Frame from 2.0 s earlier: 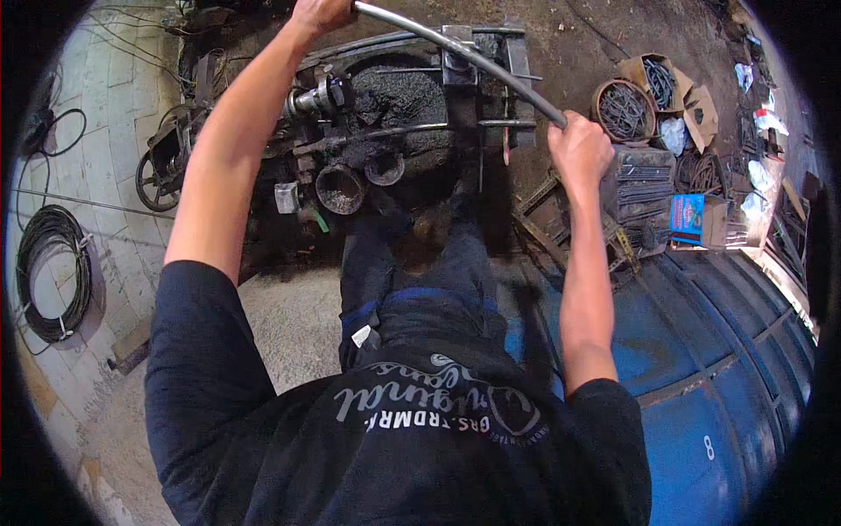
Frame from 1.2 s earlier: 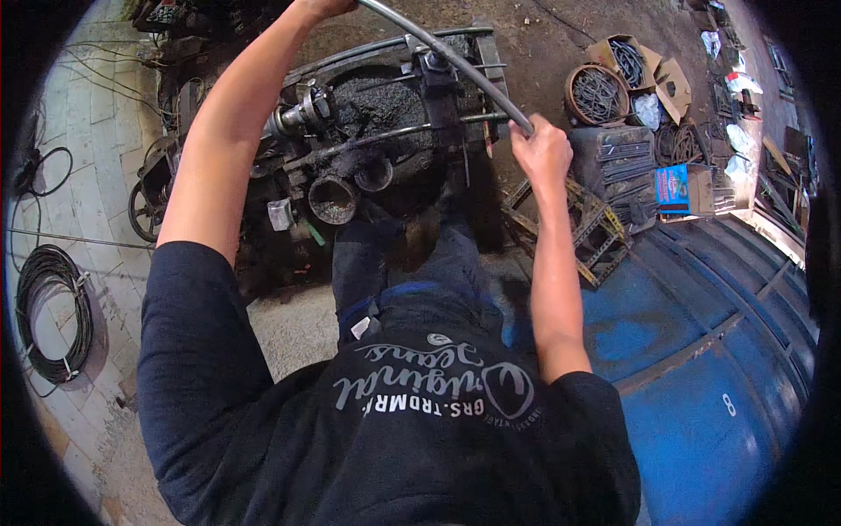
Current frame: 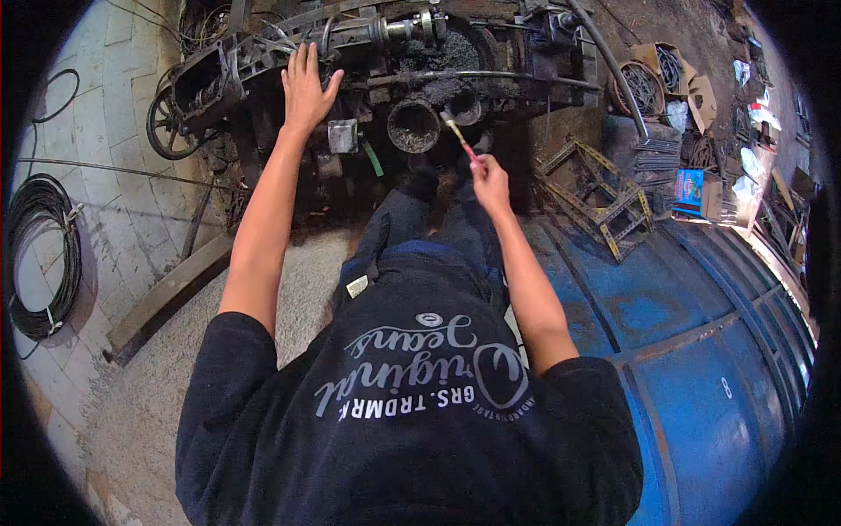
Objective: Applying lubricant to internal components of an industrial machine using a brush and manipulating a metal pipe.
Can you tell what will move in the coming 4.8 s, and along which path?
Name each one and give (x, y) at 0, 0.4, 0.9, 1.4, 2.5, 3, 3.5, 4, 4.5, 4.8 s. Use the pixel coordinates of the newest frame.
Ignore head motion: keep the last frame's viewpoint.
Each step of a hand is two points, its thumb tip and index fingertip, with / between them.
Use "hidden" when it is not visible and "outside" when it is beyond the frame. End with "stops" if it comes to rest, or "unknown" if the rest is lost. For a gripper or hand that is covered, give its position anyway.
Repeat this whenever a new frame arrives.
small red-handled brush: (463, 142) (435, 143) (437, 144) (425, 155) (506, 46) (497, 45) (500, 41) (499, 41) (476, 42) (492, 43)
left hand: (338, 71)/(310, 44) (345, 75)/(313, 45) (353, 59)/(328, 29) unknown
right hand: (475, 164)/(477, 159) (449, 164)/(451, 152) (450, 163)/(449, 161) (439, 175)/(439, 165) (509, 62)/(508, 67) (496, 63)/(494, 68) (502, 62)/(500, 68) (502, 60)/(500, 67) (484, 60)/(482, 66) (496, 62)/(494, 68)

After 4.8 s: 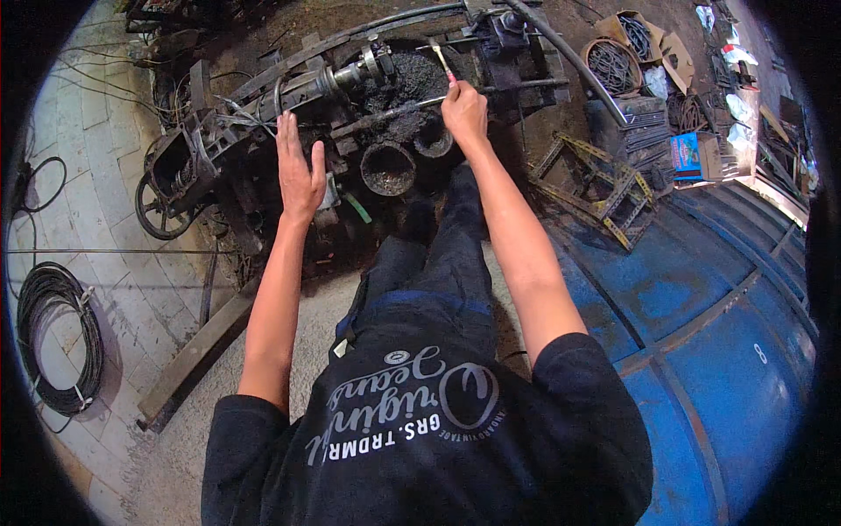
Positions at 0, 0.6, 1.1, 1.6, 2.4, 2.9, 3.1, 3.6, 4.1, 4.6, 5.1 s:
small red-handled brush: (444, 64) (459, 58) (466, 96) (449, 69) (452, 61) (418, 67) (425, 69) (442, 65) (461, 59) (464, 69) (458, 75)
right hand: (452, 83)/(453, 90) (467, 78)/(468, 83) (470, 109)/(468, 114) (454, 75)/(437, 84) (456, 79)/(456, 85) (428, 84)/(428, 88) (436, 85)/(436, 91) (451, 85)/(452, 91) (466, 79)/(467, 84) (469, 89)/(470, 93) (462, 79)/(446, 89)

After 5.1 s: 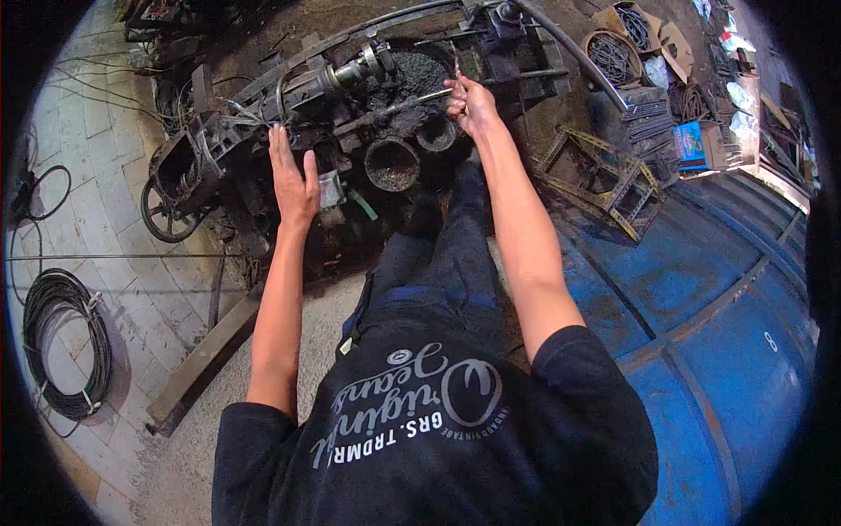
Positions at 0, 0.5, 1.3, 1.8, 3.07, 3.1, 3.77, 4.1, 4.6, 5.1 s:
small red-handled brush: (457, 68) (456, 66) (448, 58) (438, 60) (532, 87) (535, 86) (535, 86) (535, 86) hidden hidden
thin dark metal rod: hidden hidden hidden hidden (512, 103) (514, 102) (521, 143) (506, 154) (383, 136) (213, 174)
right hand: (461, 73)/(446, 83) (458, 69)/(445, 73) (451, 62)/(442, 64) (442, 72)/(442, 83) (517, 101)/(529, 102) (512, 104)/(526, 102) (533, 175)/(535, 172) (518, 196)/(518, 189) (375, 192)/(385, 179) (230, 199)/(234, 184)

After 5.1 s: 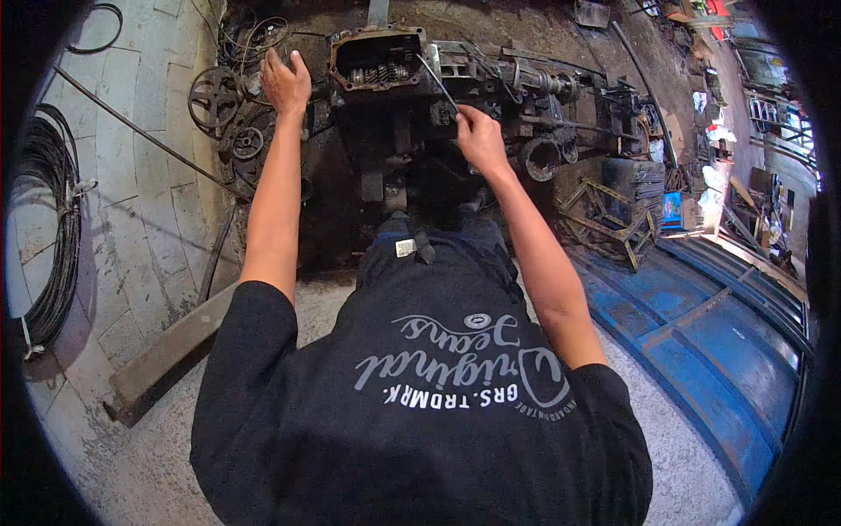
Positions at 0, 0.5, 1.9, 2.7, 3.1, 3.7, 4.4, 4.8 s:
thin dark metal rod: (440, 85) (426, 60) (413, 73) (407, 72) (420, 68) (598, 173) (606, 148) (611, 153)
black spoked pulley wheel: (284, 82) (298, 98) (297, 93) (292, 91) (293, 99) (303, 96) stops
left hand: (296, 52)/(269, 48) (293, 64)/(284, 81) (294, 69)/(288, 85) (293, 85)/(287, 98) (299, 123)/(281, 125) (309, 109)/(271, 98) (576, 122)/(578, 95) (520, 153)/(508, 144)
right hand: (461, 116)/(460, 107) (438, 78)/(439, 80) (421, 84)/(425, 85) (429, 87)/(432, 88) (444, 90)/(441, 81) (598, 211)/(597, 205) (602, 150)/(603, 145) (608, 149)/(608, 143)

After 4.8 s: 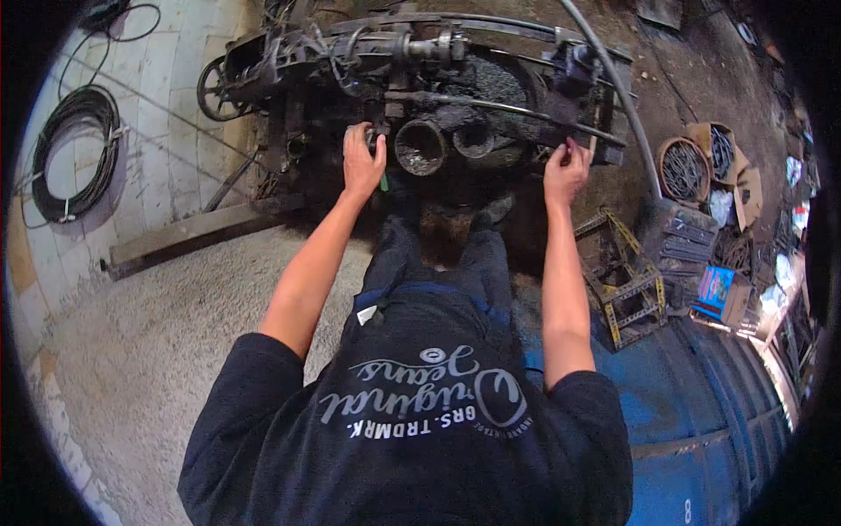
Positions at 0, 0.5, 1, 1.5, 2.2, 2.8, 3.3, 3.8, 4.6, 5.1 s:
green-handled switch lever: (382, 178) (378, 169) (361, 160) stops
sliding steel vise carriage: (572, 82) (578, 77) (572, 71) (573, 71) (558, 72) (547, 65) stops
left hand: (382, 137)/(368, 125) (383, 170)/(386, 181) (372, 157)/(359, 160) (384, 13)/(385, 0) (402, 7)/outside (406, 11)/outside stops
right hand: (562, 148)/(565, 140) (584, 100)/(609, 94) (563, 59)/(599, 44) (566, 55)/(582, 39) (552, 57)/(566, 39) (538, 51)/(558, 31) (534, 56)/(558, 36) stops

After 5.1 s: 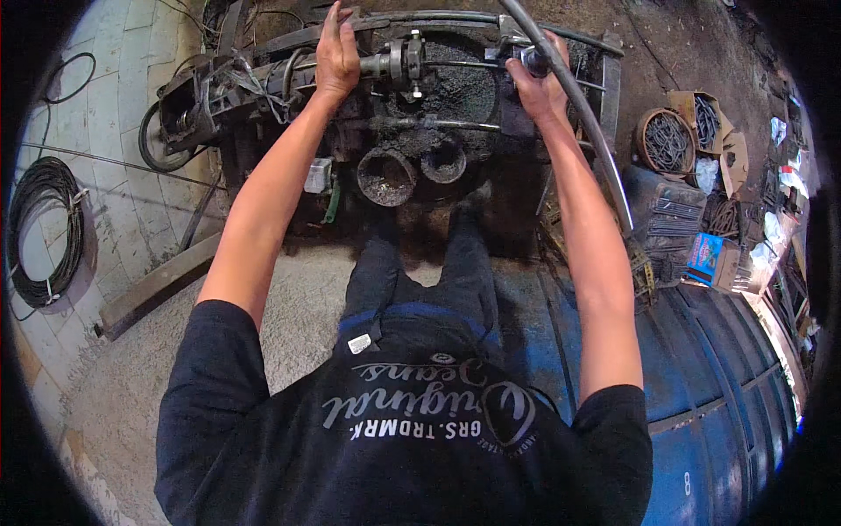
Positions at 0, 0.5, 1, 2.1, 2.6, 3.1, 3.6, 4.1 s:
long steel pipe: (574, 92) (503, 7) outside outside outside outside stops
left hand: (347, 24)/(340, 2) (309, 131)/(290, 113) (340, 193)/(334, 183) (338, 200)/(328, 192) stops
right hand: (506, 61)/(533, 34) (551, 76)/(572, 41) (521, 35)/outside (525, 36)/outside (525, 37)/outside stops

